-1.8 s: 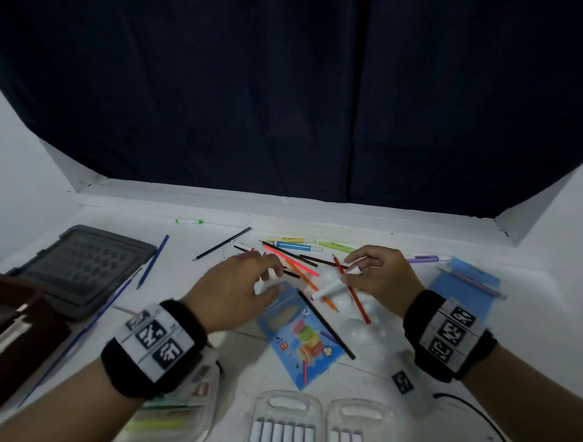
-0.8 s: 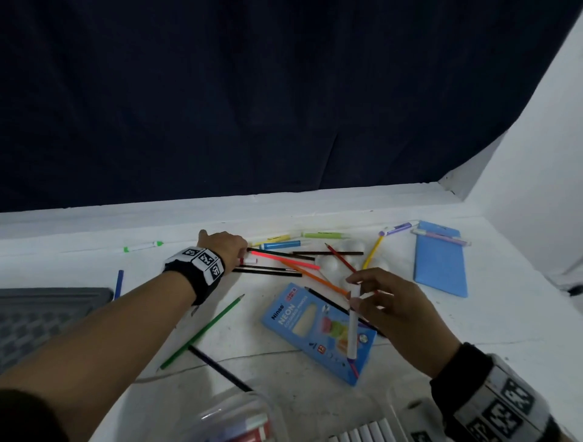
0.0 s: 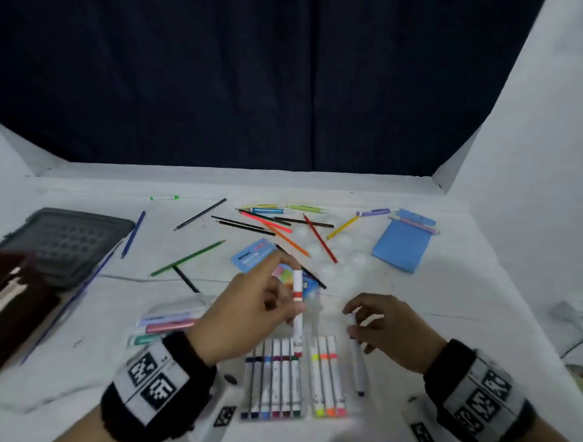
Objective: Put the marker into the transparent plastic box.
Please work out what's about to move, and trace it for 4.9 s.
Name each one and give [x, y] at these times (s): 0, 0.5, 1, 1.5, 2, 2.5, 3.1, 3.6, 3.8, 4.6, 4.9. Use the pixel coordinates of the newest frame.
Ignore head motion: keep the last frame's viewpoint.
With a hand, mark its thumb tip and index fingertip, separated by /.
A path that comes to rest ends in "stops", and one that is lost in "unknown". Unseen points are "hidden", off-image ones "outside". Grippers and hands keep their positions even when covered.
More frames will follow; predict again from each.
white marker with red cap: [298, 310] [348, 378] [347, 378] [347, 387] stops
white marker with purple cap: [356, 355] [355, 375] [356, 376] [356, 377] [352, 363] stops
white marker with green cap: [164, 198] [164, 198] [164, 198] [164, 198] [164, 198] [170, 198] [179, 207] [190, 174] [202, 166] [339, 359] [355, 377]
neon pink colored pencil: [267, 222] [267, 222] [267, 222] [267, 222] [267, 222] [267, 222] [267, 222] [250, 215] [253, 217] [268, 223] [268, 223]
left hand: [305, 304]/[303, 274] [359, 362]/[345, 330] [354, 383]/[341, 330] [352, 375]/[342, 337] [152, 228]/[153, 228] [161, 197]/[161, 192] [164, 200]/[168, 198] [181, 173]/[181, 173] [191, 164]/[192, 166] [353, 358]/[335, 333] [374, 368]/[363, 347]
right hand: [349, 330]/[347, 319] [352, 348]/[343, 331] [354, 386]/[343, 329] [351, 381]/[341, 334] [251, 262]/[253, 257] [212, 223]/[222, 211] [213, 222]/[225, 210] [228, 209]/[227, 205] [241, 218]/[239, 214] [362, 376]/[350, 314] [372, 366]/[359, 315]

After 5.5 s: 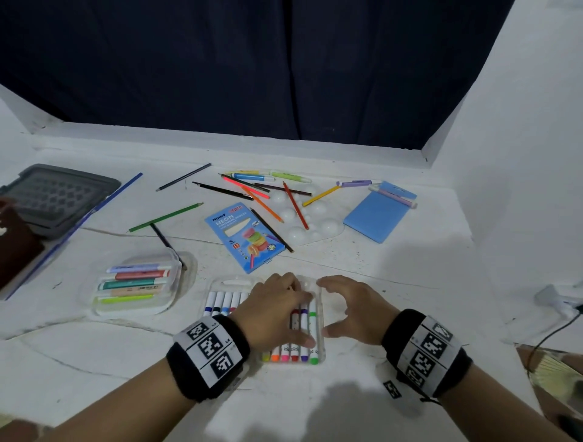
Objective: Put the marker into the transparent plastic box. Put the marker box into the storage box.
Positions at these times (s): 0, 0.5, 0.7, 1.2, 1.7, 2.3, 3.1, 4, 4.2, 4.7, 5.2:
white marker with purple cap: [312, 321] [304, 331] [304, 331] [304, 331] [304, 331] [304, 331] hidden hidden hidden hidden hidden
transparent plastic marker case: [264, 322] [264, 322] [264, 322] [264, 322] [262, 321] [263, 338] [262, 347] [246, 334] [237, 327] [153, 263] outside
left hand: [319, 340]/[315, 298] [317, 338]/[309, 294] [316, 339]/[309, 296] [317, 339]/[306, 302] [191, 350]/[187, 336] [204, 292]/[203, 280] [236, 391]/[247, 308] [218, 366]/[241, 297] [205, 347]/[223, 293] outside/[12, 249] outside
right hand: [319, 330]/[318, 277] [316, 332]/[315, 278] [315, 334]/[313, 281] [315, 333]/[313, 288] [298, 303]/[299, 270] [307, 316]/[317, 318] [273, 375]/[266, 305] [232, 373]/[248, 287] [218, 369]/[236, 280] [107, 321]/[154, 229] outside

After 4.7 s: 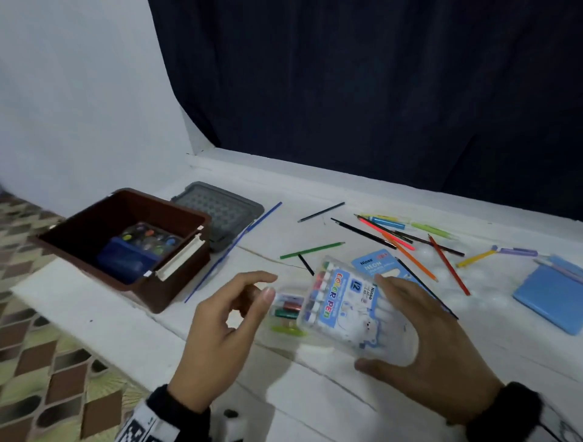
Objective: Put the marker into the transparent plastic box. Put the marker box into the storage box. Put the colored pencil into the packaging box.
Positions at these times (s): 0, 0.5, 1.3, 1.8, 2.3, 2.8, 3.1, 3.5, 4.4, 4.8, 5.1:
transparent plastic marker case: [357, 310] [162, 235] [144, 238] [157, 241] stops
blue colored pencil box sleeve: [387, 270] [387, 270] [387, 270] [387, 270] [387, 270] [401, 289] [395, 293] [395, 335] [383, 380] [382, 395] [389, 397]
blue pencil box inner tray: [553, 293] [553, 293] [553, 293] [553, 293] [553, 293] [557, 290] [550, 301] [524, 352] [490, 392] [494, 395] [528, 400]
pastel pink highlighter pen: [560, 271] [560, 271] [560, 271] [560, 271] [560, 271] [560, 271] [560, 271] [560, 271] [491, 300] [457, 315] [471, 313]
left hand: [270, 295]/[277, 278] [99, 226]/[110, 218] [100, 220]/[122, 216] [132, 216]/[144, 215] [319, 276]/[326, 270] [415, 306]/[427, 295] [416, 320]/[421, 312] [424, 370]/[437, 365] [404, 412]/[411, 381] [413, 407]/[414, 385] [426, 423]/[419, 361]
right hand: [357, 373]/[374, 278] [137, 266]/[183, 217] [144, 256]/[166, 233] [191, 229]/[197, 224] [422, 298]/[418, 288] [533, 315]/[542, 298] [529, 330]/[527, 317] [503, 380]/[493, 367] [509, 349]/[509, 341] [487, 333]/[461, 307] [556, 433]/[480, 365]

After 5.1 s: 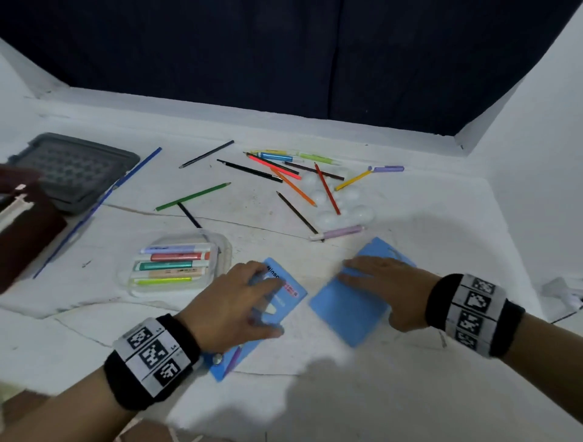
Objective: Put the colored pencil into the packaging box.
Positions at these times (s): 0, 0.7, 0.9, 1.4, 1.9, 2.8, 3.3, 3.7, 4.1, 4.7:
blue colored pencil box sleeve: [253, 319] [273, 330] [273, 327] [274, 314] [269, 318] [223, 330] [209, 320] [248, 317] stops
blue pencil box inner tray: [361, 292] [390, 269] [381, 276] [378, 295] [349, 303] [255, 238] [228, 232] [270, 253] stops
clear box of highlighters: [173, 265] [173, 265] [173, 265] [173, 265] [173, 265] [177, 266] [139, 262] [129, 259] stops
dark purple colored pencil: [192, 219] [192, 219] [192, 219] [192, 219] [192, 219] [192, 219] [192, 219] [195, 225] [198, 222] [222, 237]
brown colored pencil: [299, 214] [299, 214] [299, 214] [299, 214] [299, 214] [299, 214] [299, 214] [285, 204] [294, 208] [280, 209]
left hand: [282, 332]/[285, 282] [303, 354]/[300, 289] [301, 347]/[302, 285] [305, 337]/[302, 276] [300, 342]/[301, 283] [123, 251]/[138, 260] [80, 243]/[91, 243] [174, 237]/[188, 236] [198, 252]/[200, 240] [225, 248]/[232, 250]
right hand: [389, 311]/[340, 273] [374, 258]/[350, 244] [361, 281]/[341, 249] [356, 331]/[341, 269] [323, 337]/[308, 278] [265, 275]/[225, 262] [240, 267]/[204, 259] [282, 225]/[274, 213] [301, 227]/[298, 223] [287, 215]/[284, 219]

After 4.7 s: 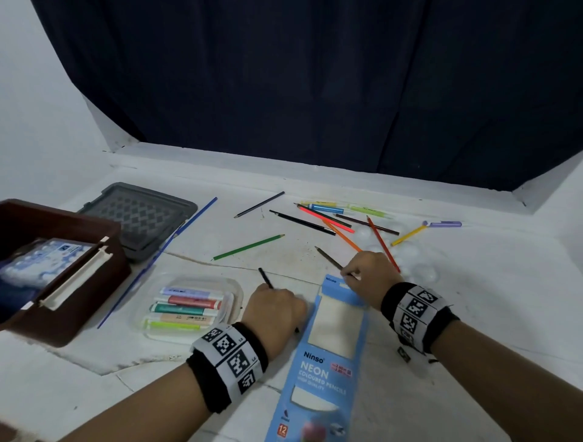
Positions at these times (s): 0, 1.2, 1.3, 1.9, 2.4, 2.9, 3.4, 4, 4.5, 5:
dark purple colored pencil: [272, 290] [327, 304] [324, 305] [318, 309] [320, 315] [326, 313] [323, 313] [323, 307] stops
brown colored pencil: [335, 263] [357, 298] [352, 297] [323, 304] [323, 308] [329, 313] [331, 310] [324, 322] stops
left hand: [289, 308]/[294, 310] [340, 276]/[336, 274] [337, 281]/[332, 271] [318, 349]/[314, 323] [324, 336]/[316, 321] [335, 332]/[333, 284] [334, 326]/[334, 286] [318, 363]/[322, 294] [325, 359]/[317, 294] [325, 282]/[325, 271]
right hand: [347, 273]/[343, 276] [354, 284]/[361, 288] [350, 283]/[356, 287] [327, 335]/[323, 305] [333, 336]/[316, 300] [335, 335]/[344, 278] [331, 327]/[337, 287] [330, 339]/[324, 321] [321, 340]/[318, 311] [350, 277]/[344, 277]

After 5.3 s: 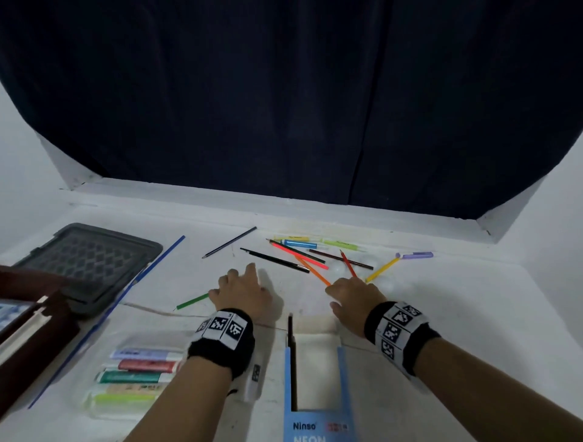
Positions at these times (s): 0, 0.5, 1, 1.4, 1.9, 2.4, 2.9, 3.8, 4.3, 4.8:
green colored pencil: [202, 298] [274, 285] [298, 307] [306, 356] [303, 369] [299, 377] stops
orange colored pencil: [315, 272] [316, 274] [330, 293] [336, 328] [310, 358] [304, 373] [305, 378] stops
black colored pencil: [278, 262] [278, 262] [278, 262] [278, 262] [278, 262] [278, 262] [278, 262] [287, 275] [309, 326] [309, 368]
red colored pencil: [351, 268] [351, 268] [351, 268] [351, 268] [351, 268] [351, 268] [355, 275] [348, 271] [330, 323] [320, 352]
left hand: [262, 288]/[253, 268] [271, 300]/[270, 292] [292, 294]/[294, 266] [313, 344]/[315, 313] [309, 380]/[307, 340] [293, 403]/[303, 358] [303, 322]/[310, 311] [276, 282]/[279, 281] [323, 338]/[312, 310] [327, 378]/[313, 340]
right hand: [332, 298]/[329, 291] [338, 297]/[330, 293] [341, 283]/[342, 285] [341, 291]/[345, 300] [315, 359]/[304, 317] [307, 385]/[306, 373] [354, 306]/[349, 302] [362, 283]/[354, 272] [329, 318]/[334, 321] [321, 348]/[327, 339]

